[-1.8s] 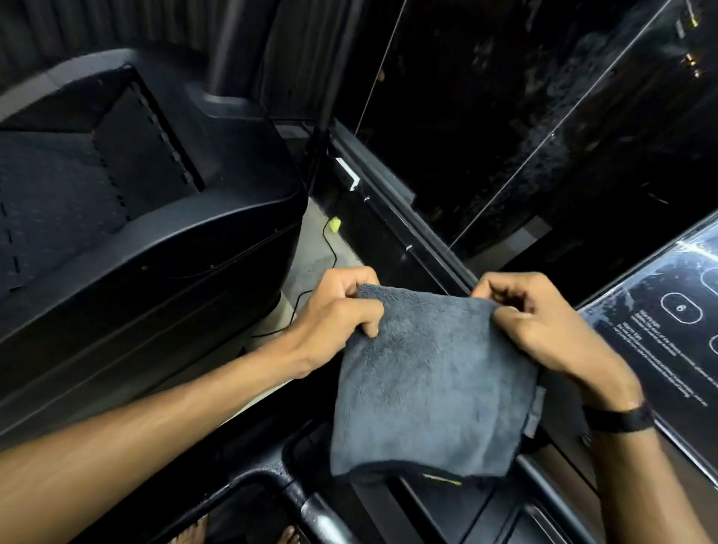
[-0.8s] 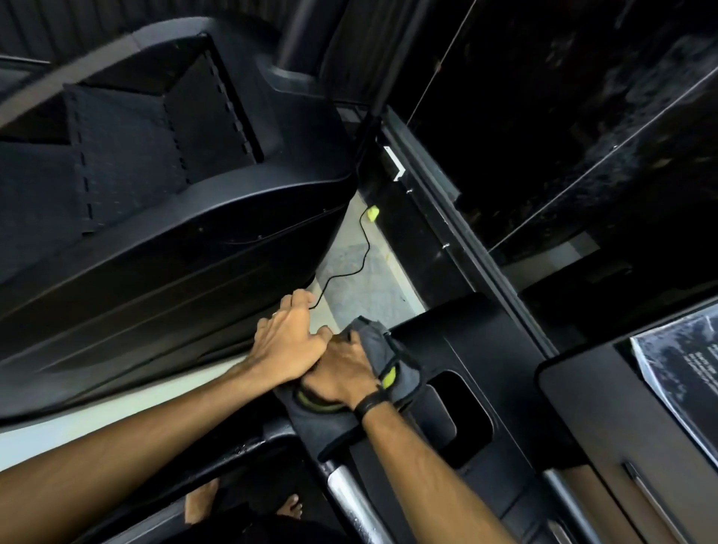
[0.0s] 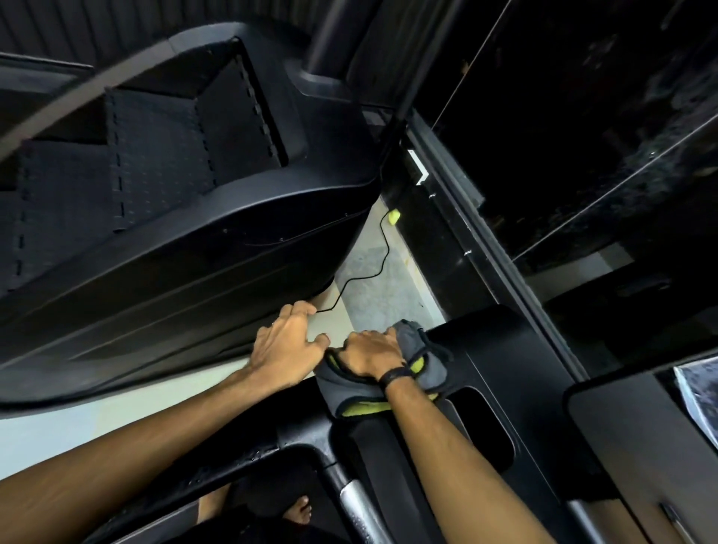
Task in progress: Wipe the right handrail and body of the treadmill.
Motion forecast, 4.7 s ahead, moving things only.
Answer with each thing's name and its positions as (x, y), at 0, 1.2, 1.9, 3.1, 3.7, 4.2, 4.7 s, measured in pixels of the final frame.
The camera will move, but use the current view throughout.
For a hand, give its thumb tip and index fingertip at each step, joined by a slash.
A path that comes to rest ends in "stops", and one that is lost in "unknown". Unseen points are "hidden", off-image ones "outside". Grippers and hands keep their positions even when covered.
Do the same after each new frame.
gray and yellow microfiber cloth: (379, 372) (336, 420) (330, 390) (318, 443) (343, 522) (359, 497) (361, 520)
left hand: (326, 331)/(313, 305) (308, 341)/(301, 352) (271, 338)/(266, 352) (302, 356)/(302, 360) (311, 401)/(319, 413) (317, 372)/(322, 377) (345, 374)/(348, 369)
right hand: (328, 347)/(348, 354) (298, 393)/(311, 374) (282, 366)/(300, 372) (289, 407)/(312, 380) (268, 522)/(354, 454) (306, 481)/(339, 461) (328, 469)/(354, 447)

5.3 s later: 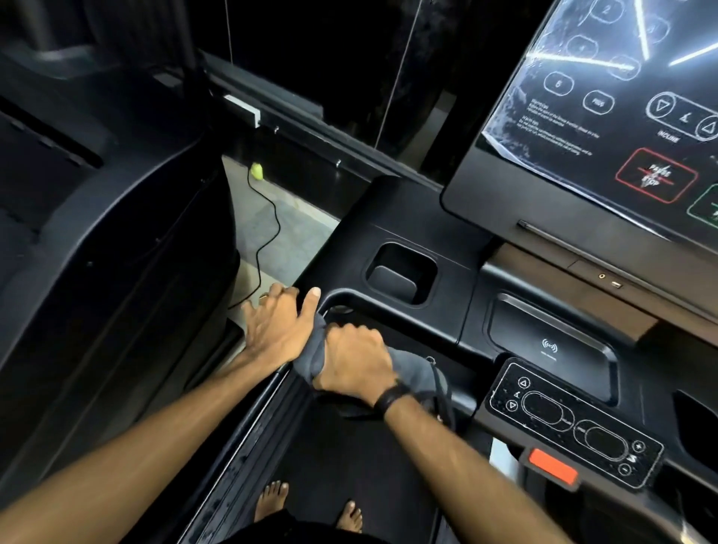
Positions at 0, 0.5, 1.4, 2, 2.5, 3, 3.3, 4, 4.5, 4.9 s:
gray and yellow microfiber cloth: (370, 368) (372, 372) (399, 381) (406, 383) (411, 391) (417, 386) (411, 390) (544, 415) (560, 426) (631, 454)
left hand: (312, 290)/(296, 296) (319, 286)/(295, 295) (318, 290)/(294, 299) (317, 290)/(294, 299) (318, 290)/(294, 298) (317, 291)/(294, 297) (315, 291)/(293, 295) (428, 330)/(409, 313) (440, 346)/(421, 345) (458, 360)/(430, 366)
right hand: (320, 372)/(333, 351) (323, 382)/(337, 359) (357, 391)/(368, 360) (356, 397)/(374, 367) (369, 404)/(389, 383) (396, 413)/(407, 362) (388, 412)/(406, 368) (559, 460)/(568, 371) (504, 385)/(543, 352) (632, 399)/(654, 389)

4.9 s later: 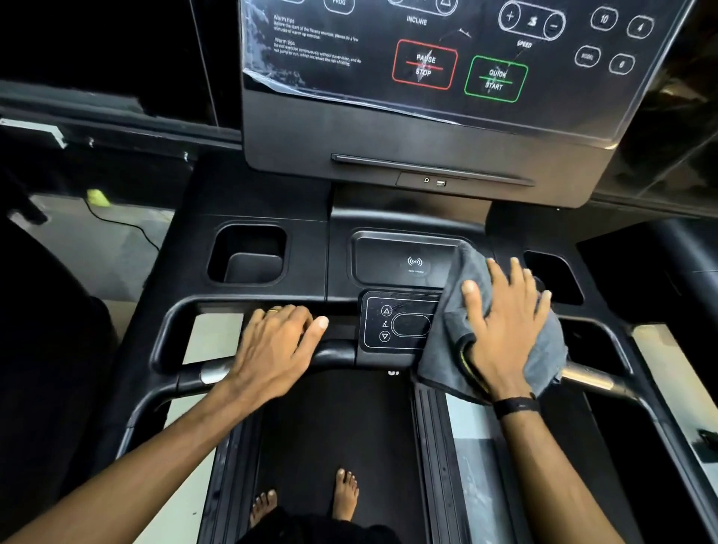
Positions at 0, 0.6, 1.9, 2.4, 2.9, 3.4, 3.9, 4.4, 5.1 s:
gray and yellow microfiber cloth: (491, 328) (435, 328) (422, 325) (501, 331) (492, 334) (398, 327) (475, 330) (521, 345) (425, 334)
left hand: (321, 319)/(307, 334) (330, 326)/(298, 354) (321, 323)/(294, 356) (321, 322)/(294, 354) (325, 318)/(302, 348) (310, 321)/(303, 339) (305, 320)/(300, 338) (310, 318)/(302, 337) (309, 318)/(304, 331)
right hand: (475, 282)/(495, 263) (370, 280)/(392, 274) (366, 273)/(387, 287) (504, 264)/(503, 304) (477, 280)/(494, 276) (338, 282)/(355, 275) (444, 276)/(449, 286) (534, 295)/(519, 318) (354, 309)/(385, 273)

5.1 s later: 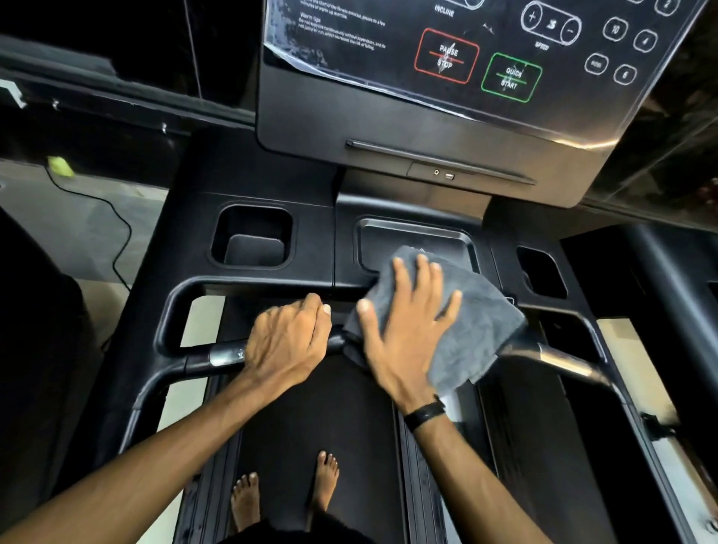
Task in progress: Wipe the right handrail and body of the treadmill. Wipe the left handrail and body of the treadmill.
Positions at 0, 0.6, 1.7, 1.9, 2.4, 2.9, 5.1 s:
gray and yellow microfiber cloth: (435, 321) (469, 334) (549, 361) (554, 372) (579, 379) (572, 377) (314, 347)
left hand: (323, 303)/(314, 316) (375, 323)/(365, 291) (529, 348)/(521, 296) (523, 351)/(518, 299) (514, 359)/(511, 307) (521, 357)/(511, 316) (174, 526)/(129, 494)
right hand: (368, 295)/(397, 261) (420, 341)/(472, 287) (517, 373)/(524, 342) (537, 373)/(532, 350) (563, 382)/(553, 356) (566, 350)/(555, 358) (270, 388)/(290, 329)

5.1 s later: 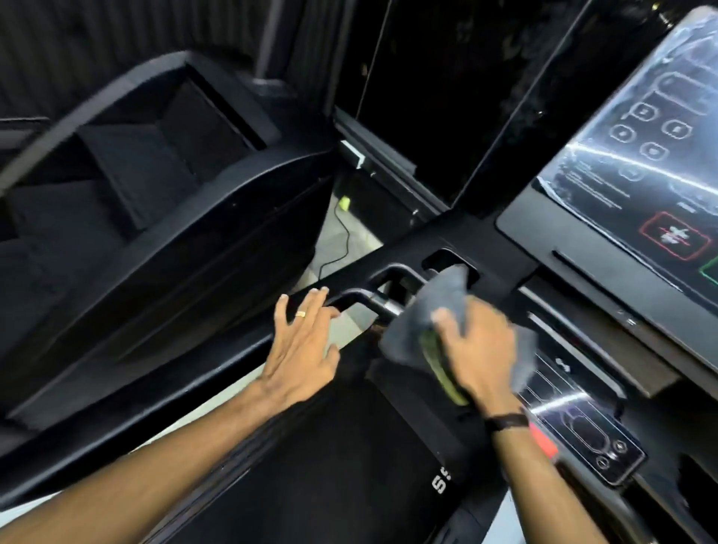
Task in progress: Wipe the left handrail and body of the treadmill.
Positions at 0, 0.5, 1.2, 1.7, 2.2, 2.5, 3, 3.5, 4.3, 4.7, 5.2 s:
gray and yellow microfiber cloth: (451, 337) (390, 315) (306, 294) (319, 296) (292, 303) (326, 292) (292, 298) (335, 274) (331, 278) (279, 309) (273, 306)
left hand: (328, 344)/(329, 311) (255, 317)/(240, 299) (247, 306)/(223, 303) (251, 308)/(228, 302) (244, 313)/(229, 314) (244, 312)/(231, 316) (237, 308)/(220, 320) (226, 309)/(203, 327) (203, 309)/(188, 329) (199, 309)/(189, 330) (192, 306)/(187, 331)
right hand: (411, 334)/(444, 317) (358, 303)/(388, 299) (251, 298)/(273, 293) (288, 285)/(301, 294) (242, 301)/(264, 308) (296, 279)/(306, 287) (252, 298)/(266, 300) (309, 271)/(318, 277) (306, 269)/(318, 274) (236, 307)/(250, 314) (236, 310)/(249, 309)

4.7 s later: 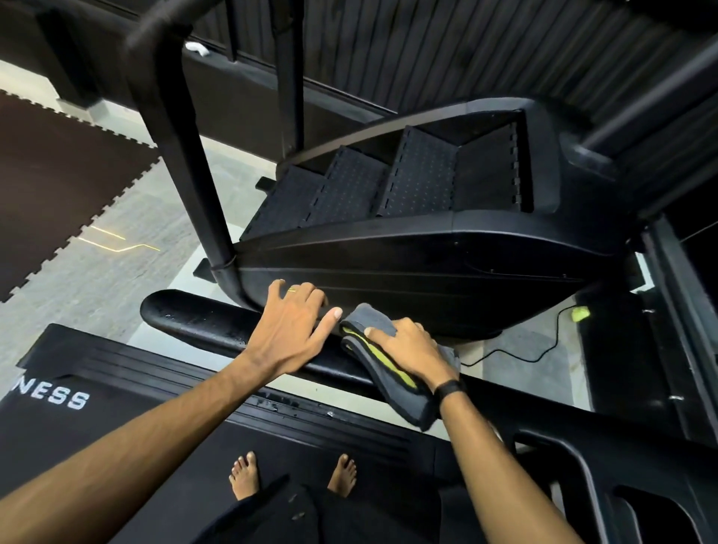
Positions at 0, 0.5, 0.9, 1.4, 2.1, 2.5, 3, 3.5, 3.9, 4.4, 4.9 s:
gray and yellow microfiber cloth: (397, 363) (399, 354) (389, 369) (365, 346) (373, 343) (372, 365) (324, 333) (370, 340) (342, 353) (318, 332) (365, 340)
left hand: (334, 306)/(319, 314) (332, 300)/(316, 314) (327, 298)/(314, 313) (324, 296)/(313, 311) (263, 281)/(247, 292) (261, 282)/(243, 294) stops
right hand: (366, 328)/(373, 342) (367, 329)/(381, 337) (374, 337)/(380, 351) (332, 316)/(339, 329) (332, 318)/(354, 327) (349, 337)/(360, 338) (297, 309)/(311, 319) (337, 324)/(342, 333) (318, 327)/(328, 332) (295, 309)/(307, 318) (334, 319)/(346, 329)

